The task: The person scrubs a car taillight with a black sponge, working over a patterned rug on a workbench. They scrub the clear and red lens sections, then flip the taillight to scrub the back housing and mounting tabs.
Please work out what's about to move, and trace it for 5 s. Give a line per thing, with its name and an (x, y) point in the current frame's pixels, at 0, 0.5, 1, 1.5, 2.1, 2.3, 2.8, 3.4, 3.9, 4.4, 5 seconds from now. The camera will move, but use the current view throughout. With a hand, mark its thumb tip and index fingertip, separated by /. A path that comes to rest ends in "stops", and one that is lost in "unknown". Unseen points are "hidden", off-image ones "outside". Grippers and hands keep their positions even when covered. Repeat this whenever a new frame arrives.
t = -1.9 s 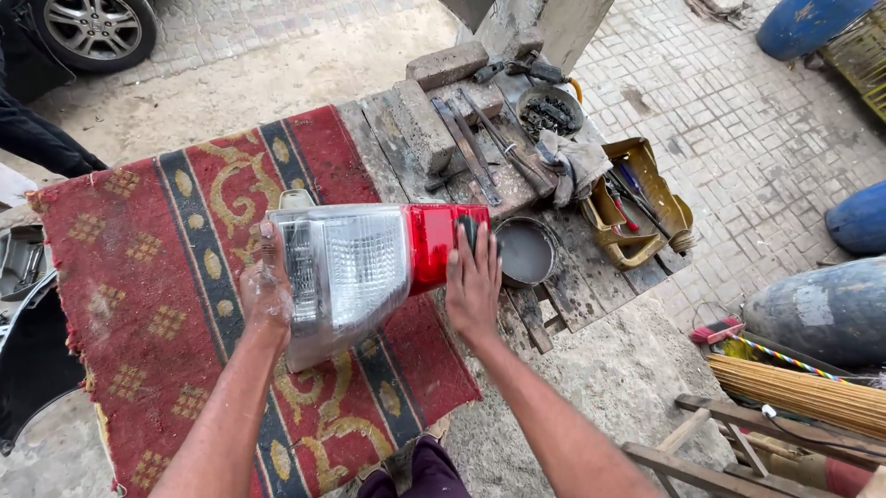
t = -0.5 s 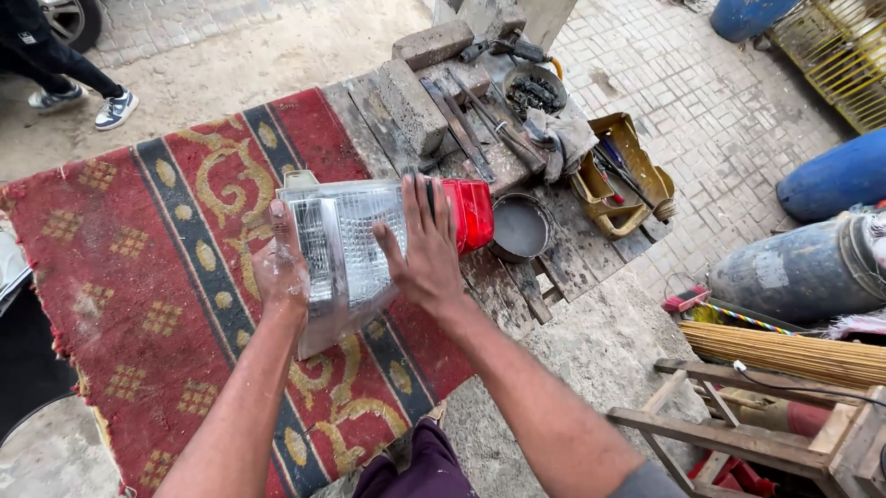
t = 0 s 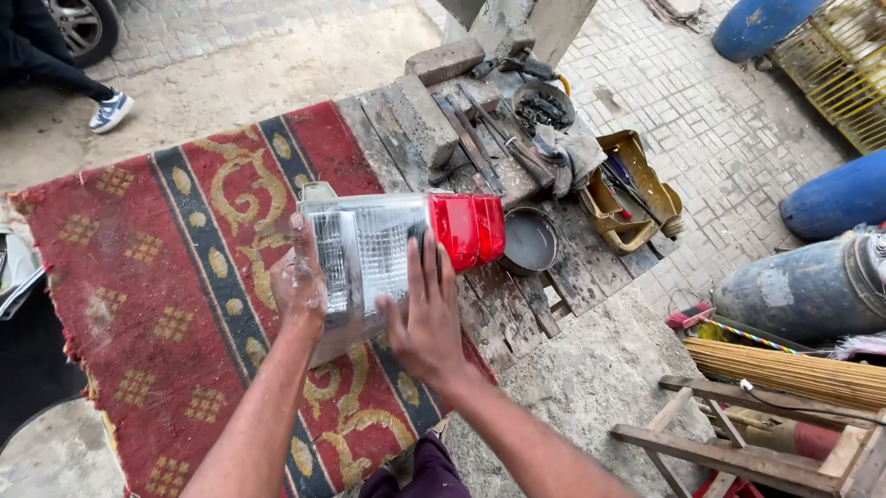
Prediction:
red and clear car taillight: (392, 259) (391, 253) (413, 252) (406, 254) (399, 260) (408, 255) (405, 259) (399, 250) stops
black scrubbing sponge: (419, 239) (356, 245) (325, 198) (316, 200) (409, 221) (351, 214) (366, 231) (355, 292) (394, 271) (427, 198) (459, 254)
left hand: (299, 236)/(323, 267) (312, 236)/(326, 259) (297, 249)/(328, 267) (308, 252)/(340, 264) (303, 247)/(334, 281) (310, 247)/(339, 284) (309, 248)/(342, 278) (297, 247)/(327, 284) (291, 248)/(332, 281) (287, 236)/(319, 268) (297, 250)/(315, 266)
right hand: (382, 295)/(408, 239) (345, 300)/(335, 249) (320, 234)/(315, 192) (303, 260)/(301, 207) (412, 250)/(399, 207) (349, 260)/(345, 220) (345, 298)/(351, 237) (343, 368)/(343, 301) (368, 345)/(386, 275) (393, 244)/(422, 195) (424, 290)/(446, 244)

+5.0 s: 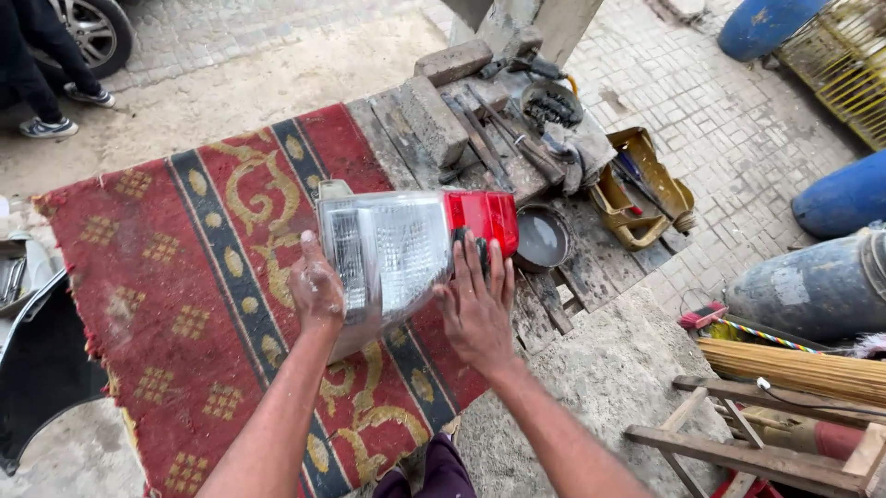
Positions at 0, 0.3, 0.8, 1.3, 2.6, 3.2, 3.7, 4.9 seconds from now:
black scrubbing sponge: (471, 249) (458, 217) (420, 235) (435, 202) hidden hidden (465, 204) (451, 191)
left hand: (309, 250)/(326, 267) (304, 248)/(330, 272) (306, 250)/(340, 281) (313, 251)/(343, 271) (324, 268)/(352, 284) (328, 259)/(353, 276) (323, 258)/(352, 263) (303, 256)/(329, 276)
right hand: (436, 285)/(457, 240) (432, 262)/(450, 219) (385, 300)/(410, 244) (427, 223)/(427, 194) (416, 236)/(416, 197) (357, 244)/(345, 208) (464, 221)/(458, 198) (439, 226)/(440, 190)

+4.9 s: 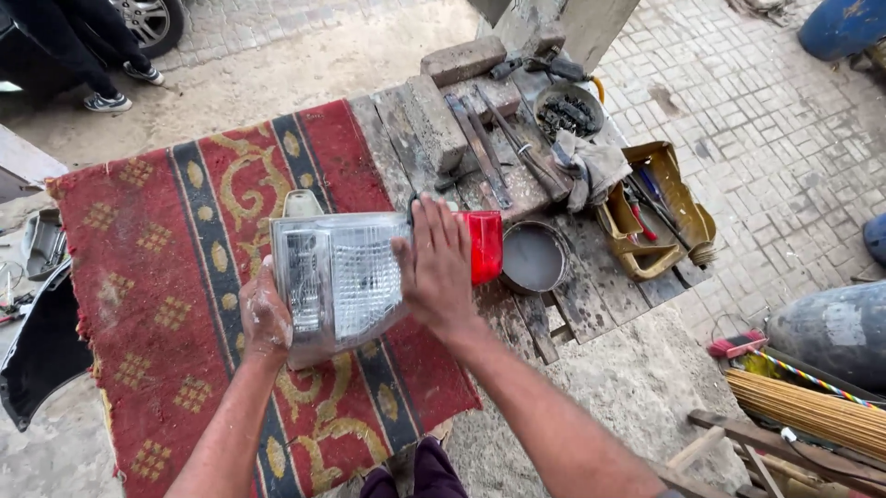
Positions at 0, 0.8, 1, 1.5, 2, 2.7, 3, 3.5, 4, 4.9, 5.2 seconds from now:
red and clear car taillight: (374, 273) (375, 273) (376, 273) (374, 276) (376, 276) (371, 274) (368, 275) (374, 269) (377, 268) (387, 263) (345, 262)
black scrubbing sponge: (418, 209) (439, 219) (469, 216) (471, 217) (478, 211) (494, 212) (498, 223) (501, 235) (428, 203) (322, 199) (362, 222)
left hand: (274, 259)/(302, 280) (277, 258)/(307, 274) (274, 259)/(299, 287) (278, 255)/(306, 279) (272, 272)/(292, 283) (264, 271)/(287, 283) (267, 265)/(294, 282) (268, 248)/(301, 261) (273, 274)/(295, 288) (284, 255)/(319, 265) (260, 242)/(296, 241)
right hand: (396, 247)/(411, 204) (443, 234)/(438, 213) (469, 227)/(465, 216) (472, 227)/(468, 211) (486, 216)/(480, 207) (488, 230)/(498, 220) (489, 210)/(499, 209) (486, 219)/(499, 220) (429, 217)/(433, 198) (313, 246)/(308, 216) (340, 280)/(349, 230)

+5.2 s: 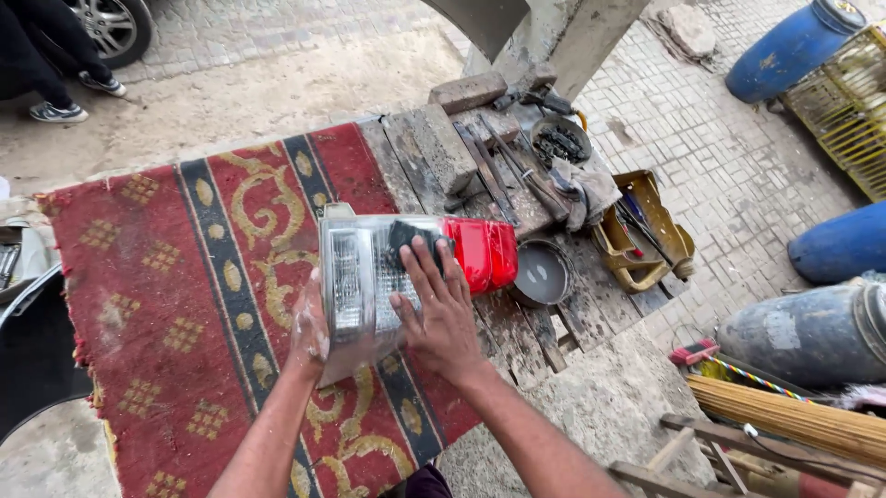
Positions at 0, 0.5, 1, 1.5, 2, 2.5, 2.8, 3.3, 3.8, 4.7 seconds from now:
red and clear car taillight: (401, 277) (384, 286) (380, 294) (397, 275) (385, 280) (386, 278) (404, 277) (412, 276) (411, 271) (393, 278)
black scrubbing sponge: (414, 239) (403, 227) (416, 219) (463, 199) (391, 180) (400, 182) hidden hidden hidden (382, 144)
left hand: (334, 258)/(346, 257) (329, 255)/(338, 260) (372, 200)/(344, 214) (378, 199)/(340, 211) (364, 205)/(337, 210) (369, 206)/(340, 208) (379, 206)/(348, 209) (382, 205)/(364, 212) (390, 204)/(373, 209) (361, 207)/(351, 213)
right hand: (392, 295)/(402, 247) (385, 270)/(409, 234) (412, 262)/(417, 220) (456, 195)/(454, 179) (381, 203)/(385, 175) (402, 203)/(395, 180) (370, 131)/(369, 130) (362, 122)/(357, 127) (390, 133)/(381, 131) (371, 160)/(371, 139)

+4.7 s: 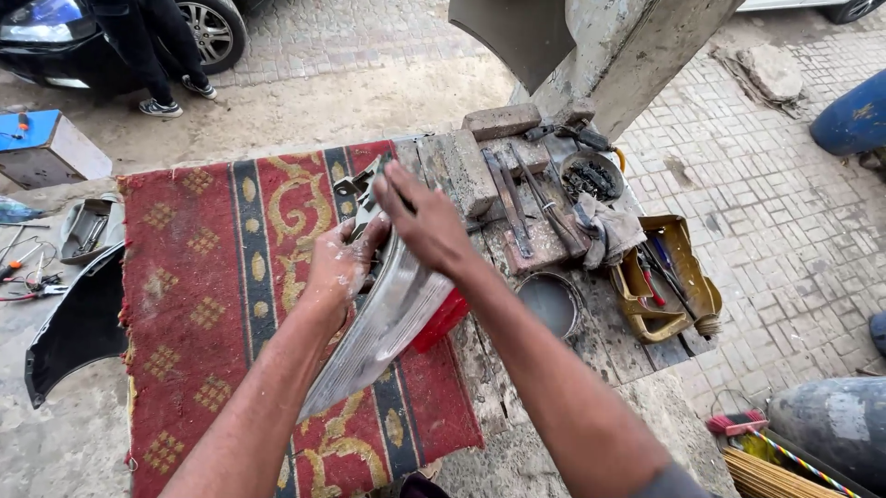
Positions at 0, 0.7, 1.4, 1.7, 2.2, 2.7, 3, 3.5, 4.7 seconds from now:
red and clear car taillight: (396, 293) (389, 292) (399, 285) (396, 289) (408, 277) (424, 278) (426, 279) (420, 287) (422, 272)
black scrubbing sponge: (386, 169) (401, 248) (414, 270) (413, 246) (389, 290) (357, 362) (384, 334) (378, 356) (397, 305)
left hand: (374, 223)/(367, 228) (373, 232)/(366, 232) (411, 234)/(381, 223) (404, 233)/(398, 226) (405, 229)/(367, 214) (413, 227)/(380, 212) (417, 224)/(386, 214) (395, 220)/(374, 222) (403, 231)/(380, 227)
right hand: (368, 182)/(382, 163) (383, 264)/(399, 220) (394, 303)/(420, 243) (403, 270)/(422, 224) (362, 321)/(409, 263) (293, 431)/(349, 352) (321, 393)/(389, 317) (314, 428)/(384, 334) (361, 346)/(398, 282)

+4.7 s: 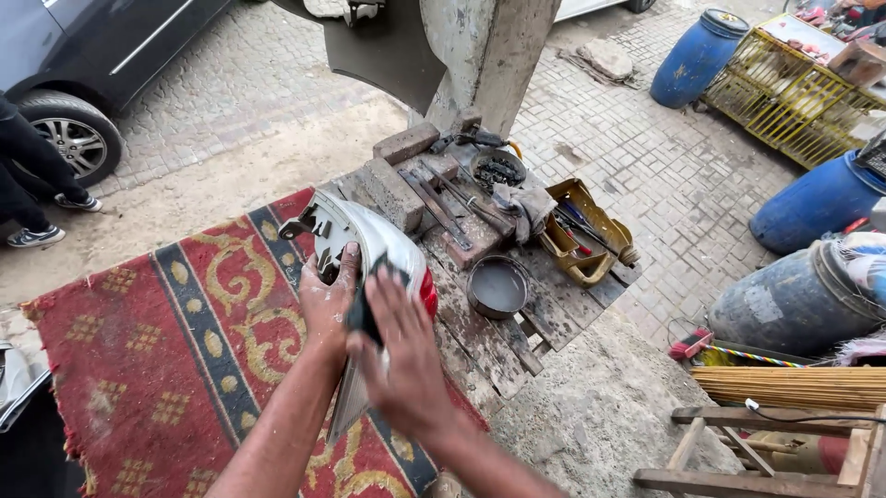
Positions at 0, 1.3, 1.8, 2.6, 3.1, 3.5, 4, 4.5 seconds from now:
red and clear car taillight: (379, 284) (367, 298) (376, 289) (378, 283) (368, 281) stops
black scrubbing sponge: (370, 299) (375, 266) (385, 287) (364, 339) (342, 337) (343, 323) (380, 208) (389, 212)
left hand: (350, 251)/(326, 257) (352, 253)/(334, 256) (362, 243)/(321, 249) (347, 225)/(305, 249) (325, 212)/(303, 252) (316, 209)/(297, 246) (362, 210)/(337, 213) (372, 230)/(345, 212)
right hand: (350, 339)/(363, 283) (354, 284)/(375, 242) (357, 335)/(381, 273) (338, 424)/(363, 333) (321, 401)/(346, 317) (318, 395)/(340, 306) (377, 218)/(382, 190) (374, 221)/(391, 194)

